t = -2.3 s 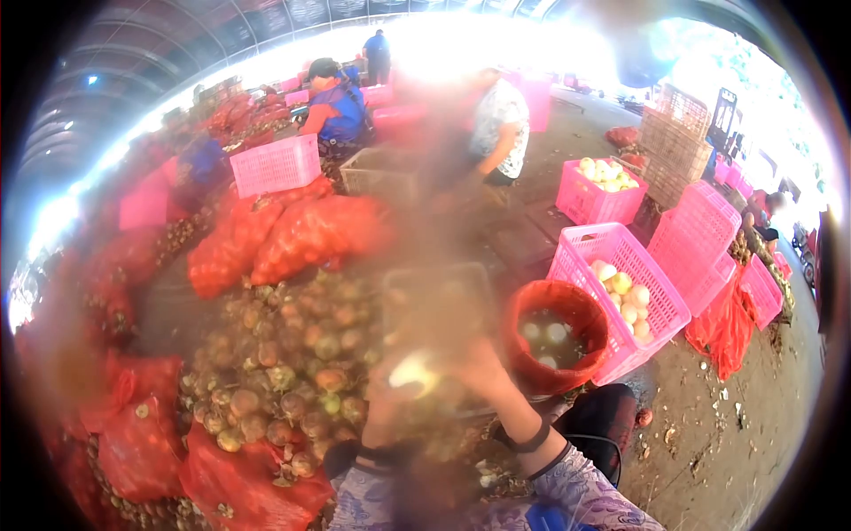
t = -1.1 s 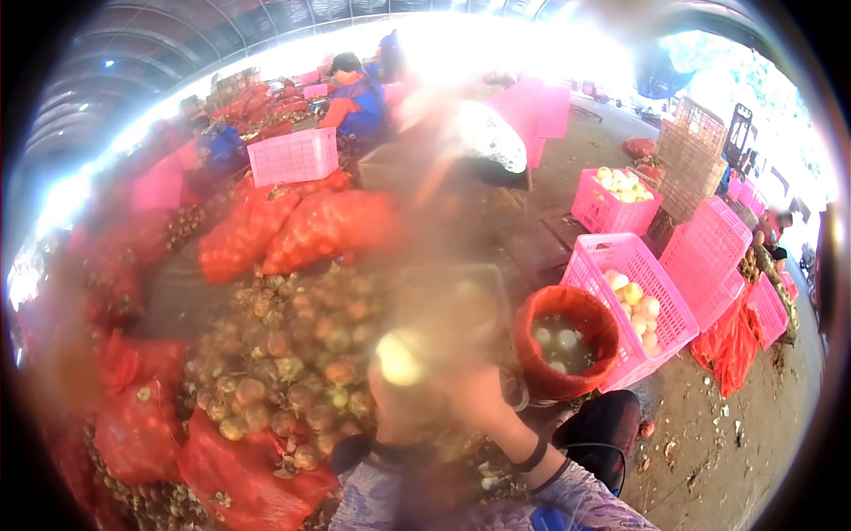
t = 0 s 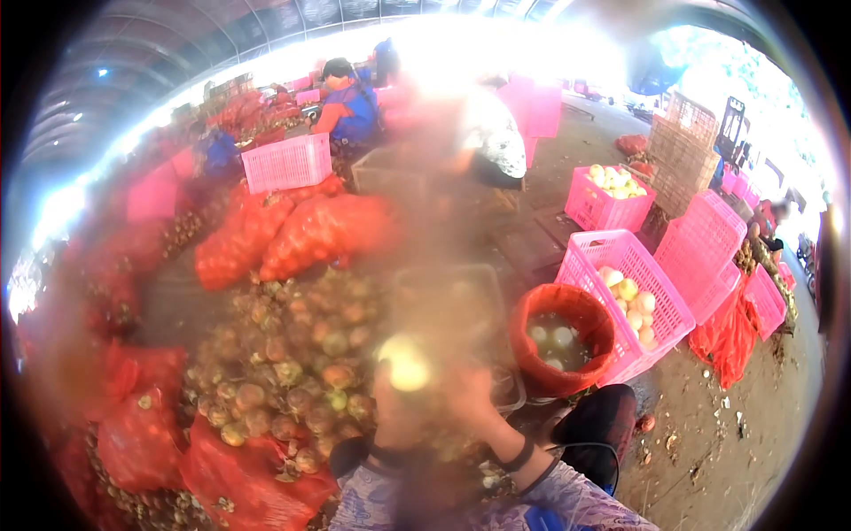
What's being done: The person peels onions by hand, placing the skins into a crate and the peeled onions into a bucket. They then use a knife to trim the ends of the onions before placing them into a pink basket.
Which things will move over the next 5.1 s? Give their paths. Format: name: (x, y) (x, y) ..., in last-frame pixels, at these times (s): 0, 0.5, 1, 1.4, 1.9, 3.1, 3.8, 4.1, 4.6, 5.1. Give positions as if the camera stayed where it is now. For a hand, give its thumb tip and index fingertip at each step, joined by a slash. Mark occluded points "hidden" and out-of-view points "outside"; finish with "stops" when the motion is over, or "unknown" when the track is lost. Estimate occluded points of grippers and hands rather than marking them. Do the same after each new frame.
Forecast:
pale peeled onion: (404, 362) (416, 391) (426, 395) (430, 396) (419, 420) (423, 422) (407, 427) (414, 425) (425, 423) (435, 421)
small knife: (441, 376) (457, 380) (441, 401) (438, 407) hidden hidden hidden (425, 417) (439, 423) (451, 414)
left hand: (385, 358)/(414, 340) (380, 383)/(420, 365) (386, 393)/(423, 369) (402, 390)/(430, 374) (404, 412)/(415, 389) (401, 413)/(419, 386) (384, 430)/(398, 393) unknown
right hand: (435, 377)/(442, 366) (473, 351)/(475, 353) (460, 411)/(466, 378) (468, 412)/(467, 393) (472, 401)/(472, 384) (478, 401)/(481, 380) (480, 403)/(472, 380) (468, 412)/(459, 385) (469, 417)/(463, 396) (468, 404)/(465, 385)

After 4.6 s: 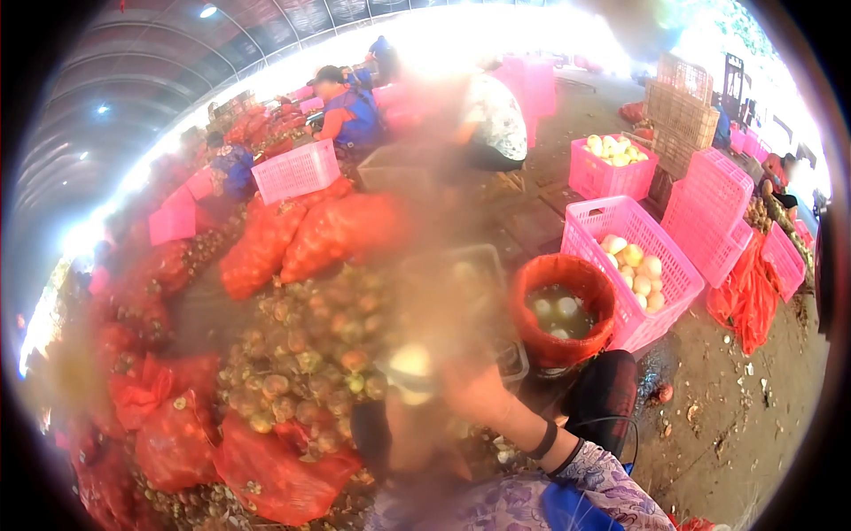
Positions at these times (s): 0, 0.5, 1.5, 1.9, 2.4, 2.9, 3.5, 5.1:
small knife: (420, 384) (435, 377) (481, 360) (494, 355) (490, 353) (487, 354) (489, 346) hidden
right hand: (449, 378)/(439, 357) (451, 367)/(446, 349) (492, 391)/(487, 382) (494, 369)/(487, 349) (482, 366)/(482, 367) (484, 374)/(482, 368) (487, 362)/(482, 365) (446, 395)/(438, 377)

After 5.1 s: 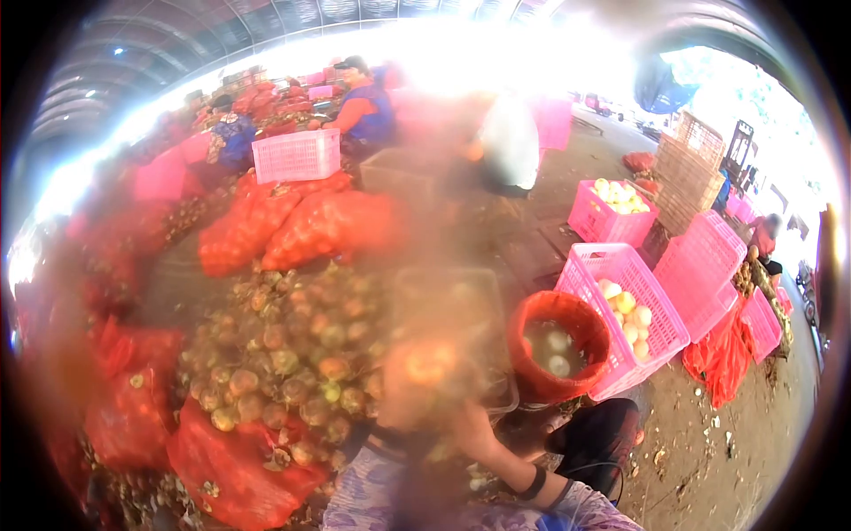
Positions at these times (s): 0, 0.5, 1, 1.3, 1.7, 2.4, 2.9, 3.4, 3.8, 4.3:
yellow-brown onion: (429, 362) (428, 361) (425, 355) (433, 355) (450, 357) (420, 344) (396, 338) (405, 340) (409, 346) (424, 351)
small knife: hidden (461, 374) (463, 352) (461, 360) (495, 340) (501, 357) (482, 341) hidden hidden hidden
left hand: (417, 341)/(432, 335) (419, 346)/(430, 337) (438, 349)/(445, 339) (442, 347)/(449, 332) (430, 352)/(446, 329) (417, 341)/(424, 327) (379, 333)/(405, 315) (403, 339)/(424, 322) (423, 343)/(418, 324) (434, 349)/(432, 333)
right hand: (445, 423)/(439, 404) (469, 389)/(460, 391) (440, 376)/(452, 358) (429, 392)/(440, 378) (467, 348)/(473, 339) (474, 371)/(479, 351) (484, 346)/(485, 334) (438, 378)/(447, 352) (433, 385)/(444, 333) (442, 374)/(454, 345)

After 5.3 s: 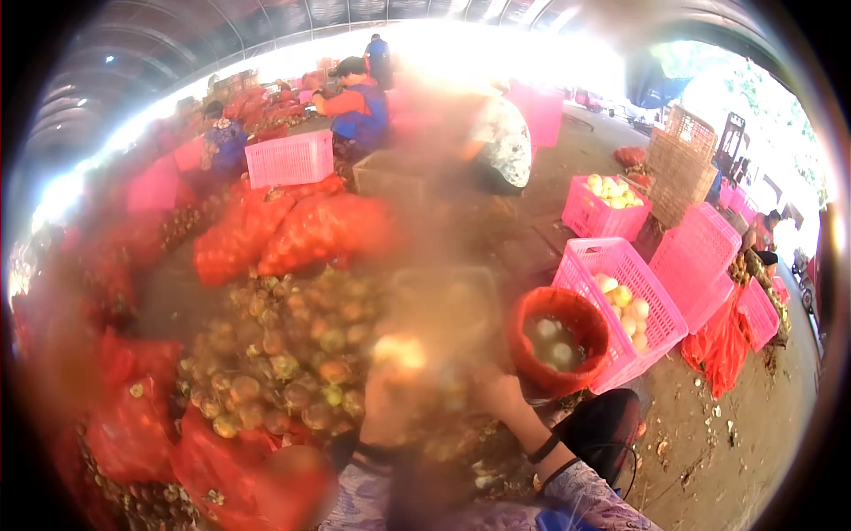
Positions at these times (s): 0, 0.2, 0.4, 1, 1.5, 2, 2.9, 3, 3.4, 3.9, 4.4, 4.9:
yellow-brown onion: (400, 357) (405, 355) (419, 349) (427, 363) (438, 371) (441, 377) (440, 380) (439, 379) (422, 366) (419, 358) (413, 362) (406, 364)
small knife: hidden hidden hidden hidden hidden hidden (444, 368) (444, 369) (450, 366) (460, 362) (464, 375) (466, 375)
left hand: (395, 366)/(403, 348) (397, 365)/(403, 345) (404, 364)/(417, 348) (433, 367)/(435, 340) (445, 386)/(445, 344) (443, 391)/(441, 348) (433, 382)/(434, 354) (431, 380)/(434, 353) (410, 364)/(431, 350) (411, 362)/(416, 340) (425, 371)/(412, 334) (414, 369)/(408, 336)
right hand: (475, 379)/(472, 361) (481, 373)/(478, 359) (459, 374)/(457, 351) (457, 362)/(456, 357) (480, 352)/(478, 353) (454, 359)/(458, 334) (464, 345)/(469, 329) (463, 347)/(464, 335) (467, 372)/(469, 361) (453, 381)/(459, 350) (472, 406)/(463, 383) (480, 408)/(467, 383)

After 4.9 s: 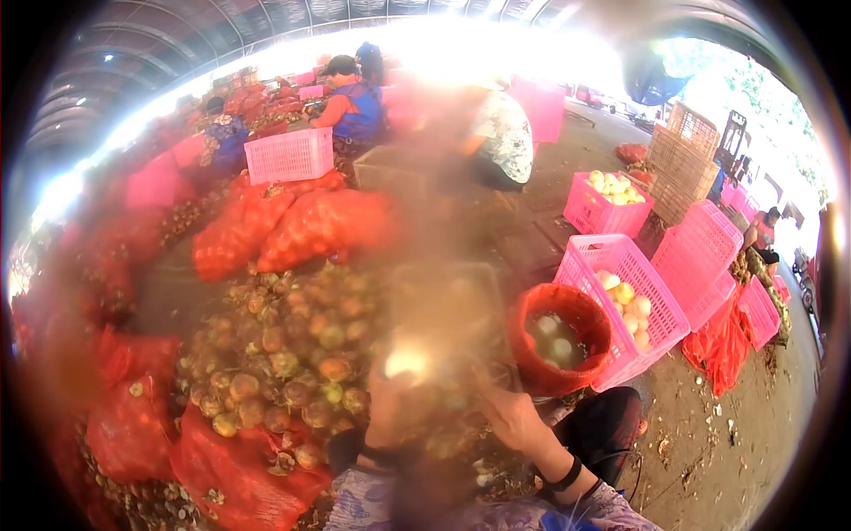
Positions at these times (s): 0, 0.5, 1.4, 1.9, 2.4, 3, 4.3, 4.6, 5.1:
yellow-brown onion: (407, 362) (427, 365) (426, 366) (420, 364) (433, 380) (474, 360) (485, 341) (473, 353) (443, 355)
small knife: (468, 374) (437, 368) (450, 359) (456, 355) (460, 359) (492, 325) (484, 343) hidden hidden
left hand: (415, 368)/(409, 334) (414, 362)/(436, 345) (423, 375)/(433, 344) (432, 383)/(425, 346) (439, 395)/(434, 354) (473, 388)/(464, 348) (495, 352)/(488, 320) (481, 355)/(474, 324) (442, 347)/(448, 329)
right hand: (482, 407)/(469, 382) (456, 383)/(460, 357) (473, 353)/(475, 357) (443, 364)/(445, 344) (457, 372)/(450, 342) (491, 343)/(481, 319) (504, 319)/(502, 321) (505, 307)/(502, 305) (474, 349)/(468, 336)

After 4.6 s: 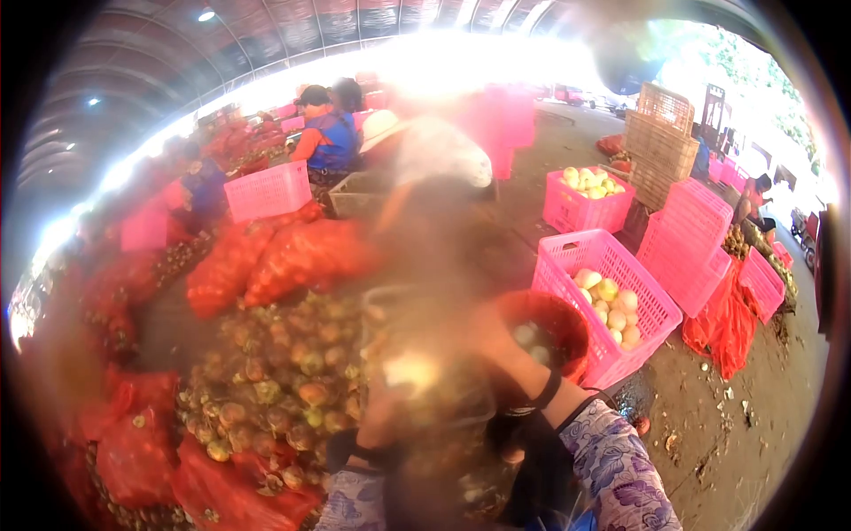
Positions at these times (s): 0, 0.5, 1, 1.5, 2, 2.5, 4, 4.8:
yellow-brown onion: (411, 372) (376, 375) (378, 371) (375, 371) (376, 381) (382, 373) (372, 369) (376, 375)
left hand: (416, 373)/(412, 343) (370, 367)/(383, 349) (374, 373)/(383, 344) (370, 377)/(379, 349) (373, 382)/(375, 354) (393, 383)/(384, 356) (359, 364)/(381, 347) (362, 374)/(378, 353)
right hand: (452, 322)/(450, 320) (413, 367)/(407, 355) (415, 370)/(394, 345) (402, 377)/(394, 345) (409, 351)/(413, 346) (397, 377)/(397, 356) (409, 366)/(407, 362) (411, 366)/(404, 352)

